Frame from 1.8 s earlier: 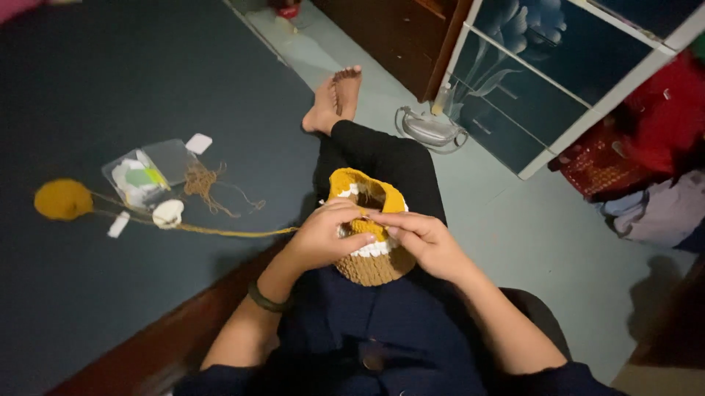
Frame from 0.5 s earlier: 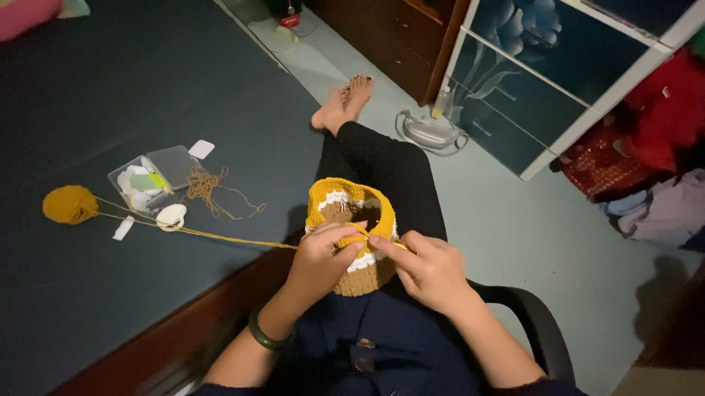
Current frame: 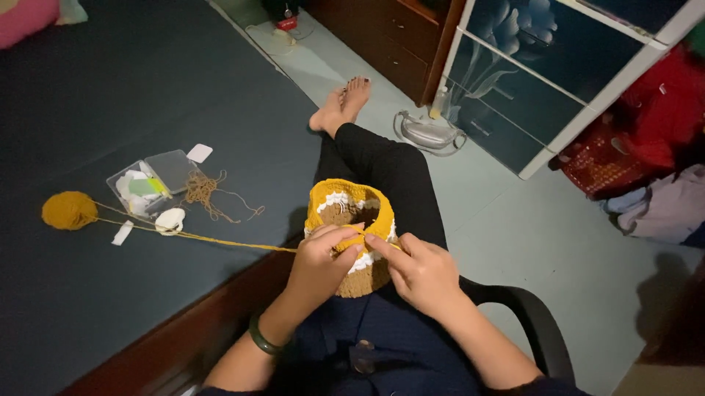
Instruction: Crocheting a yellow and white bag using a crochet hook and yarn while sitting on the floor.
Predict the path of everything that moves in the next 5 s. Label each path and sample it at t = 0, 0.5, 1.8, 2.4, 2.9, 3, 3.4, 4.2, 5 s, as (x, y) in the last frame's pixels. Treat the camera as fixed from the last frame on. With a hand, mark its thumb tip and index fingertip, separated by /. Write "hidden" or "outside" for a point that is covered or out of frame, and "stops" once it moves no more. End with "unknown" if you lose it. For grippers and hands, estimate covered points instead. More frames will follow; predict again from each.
left hand: (362, 247)/(362, 233) (362, 246)/(361, 230) (359, 255)/(362, 235) (361, 261)/(368, 244) (360, 256)/(364, 235) (361, 255)/(364, 233) (372, 244)/(367, 226) (376, 259)/(370, 229) (368, 265)/(375, 241)
right hand: (395, 254)/(369, 240) (391, 256)/(369, 237) (389, 255)/(371, 245) (397, 262)/(373, 250) (385, 262)/(366, 246) (387, 263)/(368, 246) (385, 252)/(378, 234) (400, 253)/(381, 242) (408, 252)/(383, 246)

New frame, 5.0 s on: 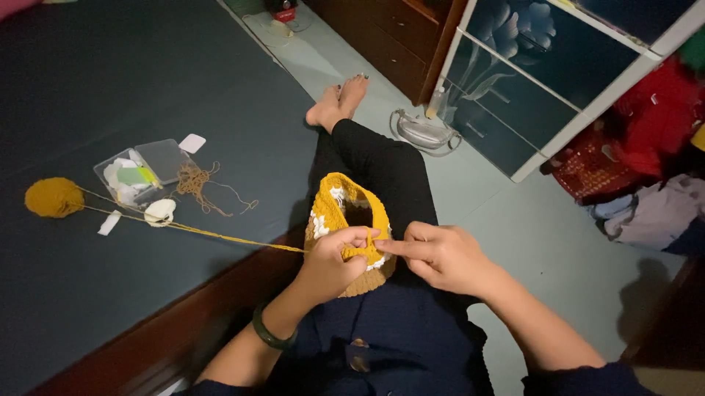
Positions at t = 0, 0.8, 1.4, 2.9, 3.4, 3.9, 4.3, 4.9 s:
yellow crochet hook: (392, 243) (379, 234) (397, 240) (376, 237) (384, 237) (376, 232) (384, 244) (376, 237)
left hand: (366, 260)/(374, 236) (365, 239)/(366, 212) (385, 254)/(380, 221) (347, 246)/(356, 233) (355, 249)/(361, 239) (360, 238)/(359, 223) (366, 252)/(361, 227) (366, 239)/(368, 225)
right hand: (408, 248)/(383, 242) (388, 244)/(366, 225) (409, 239)/(400, 241) (398, 238)/(367, 233) (400, 245)/(374, 237) (373, 242)/(361, 231) (384, 253)/(367, 239) (387, 248)/(368, 231)

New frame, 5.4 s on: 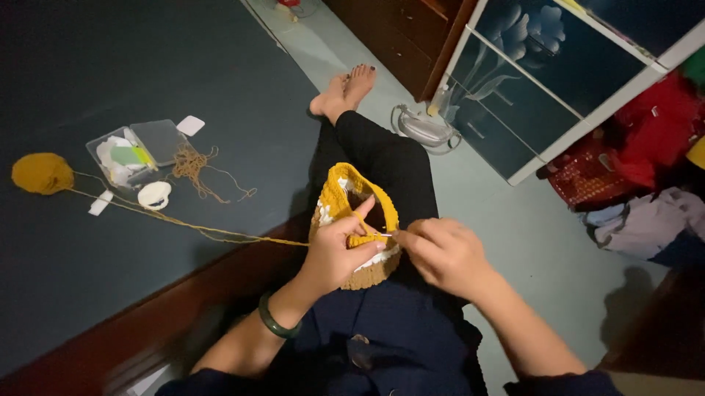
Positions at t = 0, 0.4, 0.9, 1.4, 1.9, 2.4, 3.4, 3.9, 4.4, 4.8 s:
yellow crochet hook: (399, 235) (413, 239) (385, 235) (391, 236) (396, 236) (383, 241) (390, 238) (413, 240) (410, 241) (412, 245)
left hand: (381, 248)/(377, 227) (378, 263)/(380, 252) (374, 247)/(379, 214) (363, 242)/(375, 232) (368, 243)/(374, 232) (376, 250)/(371, 222) (374, 247)/(363, 197) (381, 258)/(381, 250) (381, 262)/(393, 244) (375, 267)/(379, 259)
right hand: (408, 240)/(397, 237) (417, 238)/(419, 245) (395, 236)/(374, 221) (415, 241)/(385, 234) (407, 248)/(380, 237) (382, 248)/(376, 233) (390, 246)/(390, 232) (417, 240)/(408, 244) (421, 243)/(412, 247) (423, 244)/(414, 248)

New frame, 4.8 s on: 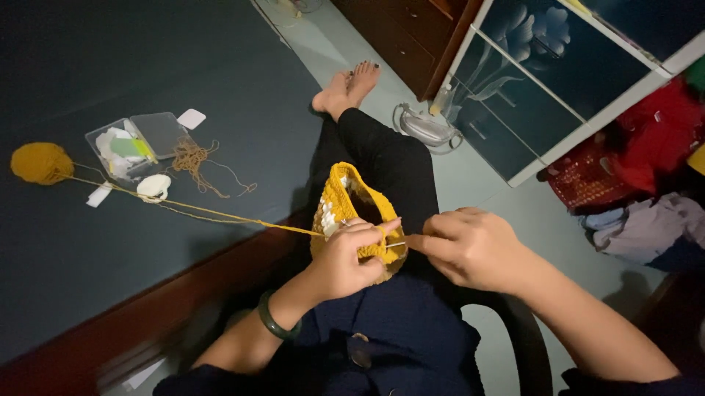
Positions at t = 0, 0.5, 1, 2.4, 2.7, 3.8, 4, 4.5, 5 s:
yellow crochet hook: (414, 241) (387, 235) (389, 233) (387, 230) (382, 230) (416, 241) (405, 237) (388, 229) (395, 231)
left hand: (375, 262)/(380, 254) (370, 242)/(377, 231) (361, 237)/(370, 226) (370, 239)/(375, 232) (377, 228)/(378, 205) (377, 260)/(395, 246) (378, 247)/(383, 242) (360, 233)/(369, 225) (367, 238)/(372, 226)
right hand: (425, 240)/(416, 244) (398, 239)/(373, 228) (412, 240)/(380, 228) (405, 249)/(377, 227) (390, 235)/(377, 219) (428, 244)/(422, 243) (417, 239)/(397, 234) (407, 238)/(381, 229) (402, 241)/(379, 230)

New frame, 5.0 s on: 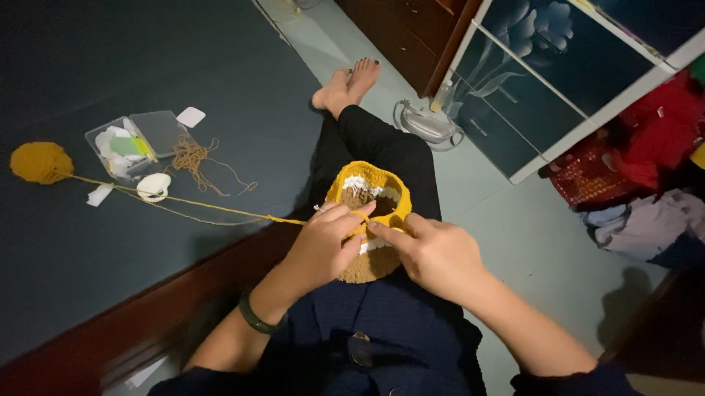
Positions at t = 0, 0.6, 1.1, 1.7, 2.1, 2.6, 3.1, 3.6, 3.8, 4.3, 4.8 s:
yellow crochet hook: (394, 229) (399, 234) (382, 227) (401, 225) (414, 229) (395, 229) (377, 223) (397, 230) (396, 228) (385, 231) (375, 230)
left hand: (366, 236)/(371, 224) (370, 240)/(370, 220) (370, 230)/(371, 222) (384, 239)/(375, 225) (381, 251)/(381, 244) (374, 239)/(377, 232) (372, 230)/(377, 213) (358, 231)/(367, 228) (357, 232)/(363, 226) (356, 232)/(358, 222) (350, 228)/(357, 217)
right hand: (401, 238)/(379, 227) (403, 241)/(381, 227) (394, 238)/(371, 220) (413, 227)/(399, 226) (416, 229)/(417, 234) (406, 232)/(387, 223) (386, 231)/(366, 215) (402, 232)/(374, 227) (400, 232)/(372, 225) (390, 237)/(360, 221) (382, 238)/(365, 225)

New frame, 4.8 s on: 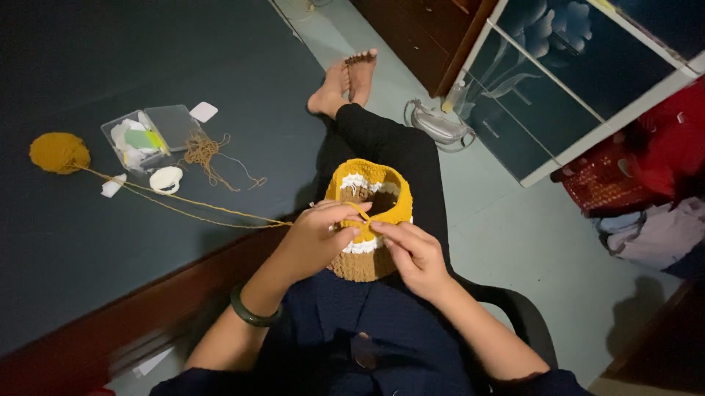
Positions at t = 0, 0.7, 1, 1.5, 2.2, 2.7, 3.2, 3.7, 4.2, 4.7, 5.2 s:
yellow crochet hook: (383, 231) (390, 238) (390, 238) (382, 231) (398, 230) (402, 231) (384, 230) (411, 230) (430, 235) (382, 215) (377, 213)
left hand: (357, 229)/(365, 218) (357, 237)/(362, 222) (360, 238)/(361, 218) (370, 230)/(368, 214) (378, 242)/(380, 214) (375, 250)/(374, 239) (371, 226)/(374, 196) (396, 240)/(390, 200) (388, 255)/(393, 246) (372, 218)/(368, 222) (351, 217)/(343, 224)
right hand: (390, 240)/(373, 226) (396, 251)/(372, 234) (391, 248)/(368, 231) (386, 241)/(375, 222) (411, 239)/(389, 225) (420, 239)/(394, 233) (390, 237)/(372, 217) (421, 233)/(411, 231) (428, 238)/(426, 240) (404, 218)/(397, 206) (412, 186)/(382, 178)

